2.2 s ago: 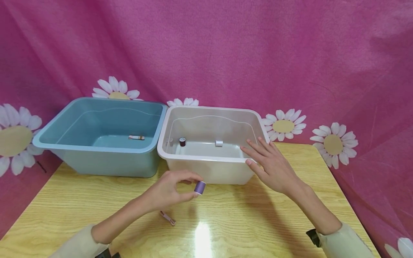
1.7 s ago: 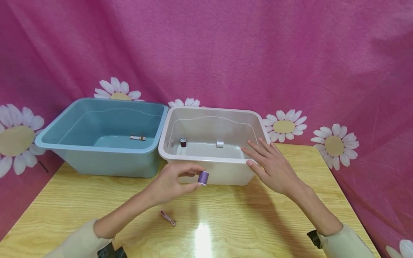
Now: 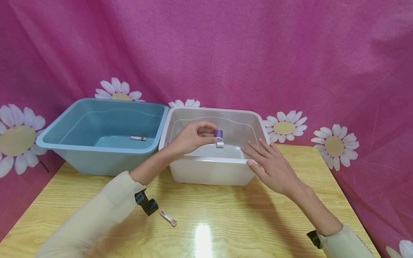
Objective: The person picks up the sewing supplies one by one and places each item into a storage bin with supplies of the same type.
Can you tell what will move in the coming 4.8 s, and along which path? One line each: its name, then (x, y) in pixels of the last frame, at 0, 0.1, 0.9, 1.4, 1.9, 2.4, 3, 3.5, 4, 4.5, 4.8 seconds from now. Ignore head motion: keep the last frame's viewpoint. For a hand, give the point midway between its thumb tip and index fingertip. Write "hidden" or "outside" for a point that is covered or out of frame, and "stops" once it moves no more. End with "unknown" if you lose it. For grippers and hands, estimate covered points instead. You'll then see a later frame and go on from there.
purple thread spool: (219, 135) (219, 134) (219, 133) (219, 133) (218, 136) (216, 139) (213, 138) (211, 138) (202, 155) stops
left hand: (220, 136) (221, 135) (221, 134) (220, 134) (220, 137) (219, 140) (216, 140) (215, 138) (219, 134) (225, 138) (226, 150)

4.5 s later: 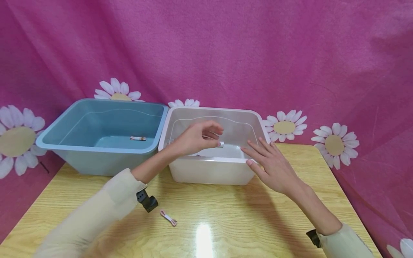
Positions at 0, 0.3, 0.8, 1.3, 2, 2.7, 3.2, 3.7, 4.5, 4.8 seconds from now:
pink embroidery floss skein: (168, 218) (168, 218) (168, 218) (168, 218) (168, 218) (168, 218) (167, 219) (167, 217) (160, 190) (156, 180)
left hand: (224, 138) (225, 150) (211, 173) (187, 192) (177, 205) (175, 213) (175, 215) (174, 214) (166, 189) (161, 180)

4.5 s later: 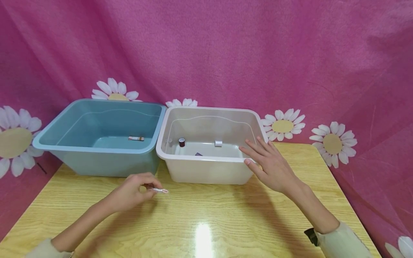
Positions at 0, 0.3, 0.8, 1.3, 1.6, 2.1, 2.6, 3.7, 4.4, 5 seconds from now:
pink embroidery floss skein: (157, 190) (154, 180) (144, 168) (135, 158) (131, 153) (122, 140) (121, 134) (123, 132) (124, 136) (124, 139)
left hand: (164, 189) (159, 180) (151, 169) (144, 158) (140, 153) (131, 141) (130, 135) (131, 133) (132, 136) (132, 140)

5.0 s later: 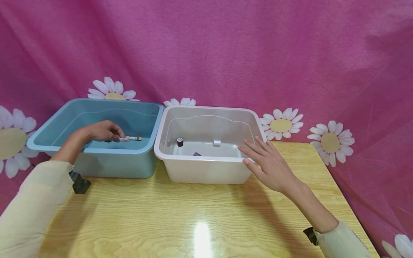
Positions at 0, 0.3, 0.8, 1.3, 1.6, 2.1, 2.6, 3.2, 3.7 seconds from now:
left hand: (129, 140) (129, 139) (128, 139) (128, 139) (128, 138) (128, 138) (128, 136) (128, 130) (131, 125)

